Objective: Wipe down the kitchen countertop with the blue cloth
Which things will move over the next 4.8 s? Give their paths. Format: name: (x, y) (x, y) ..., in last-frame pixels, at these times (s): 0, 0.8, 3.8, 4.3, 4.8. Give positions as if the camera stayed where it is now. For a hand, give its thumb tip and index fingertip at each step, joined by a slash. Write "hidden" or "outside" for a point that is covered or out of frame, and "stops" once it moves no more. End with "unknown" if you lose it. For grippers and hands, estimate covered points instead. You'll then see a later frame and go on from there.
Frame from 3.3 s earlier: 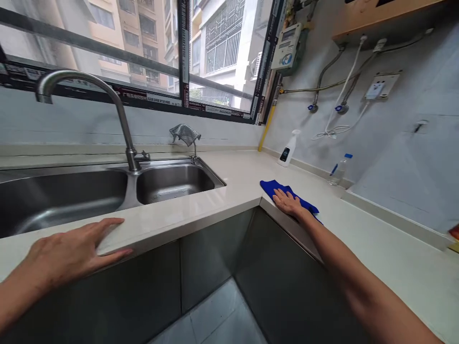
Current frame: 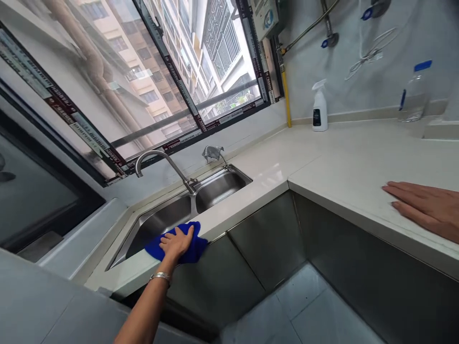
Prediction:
blue cloth: (178, 244) (251, 194) (141, 267) (217, 218) (255, 188)
left hand: (191, 226)/(175, 231) (265, 183)/(252, 183) (157, 263)/(153, 252) (229, 208)/(223, 203) (268, 174)/(263, 175)

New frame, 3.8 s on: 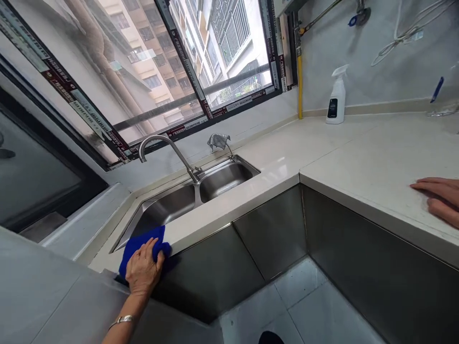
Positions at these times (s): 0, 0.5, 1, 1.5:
blue cloth: (144, 251) (222, 207) (262, 179) (307, 158)
left hand: (160, 249)/(156, 238) (235, 198)/(229, 193) (278, 165)/(272, 166) (334, 158)/(327, 153)

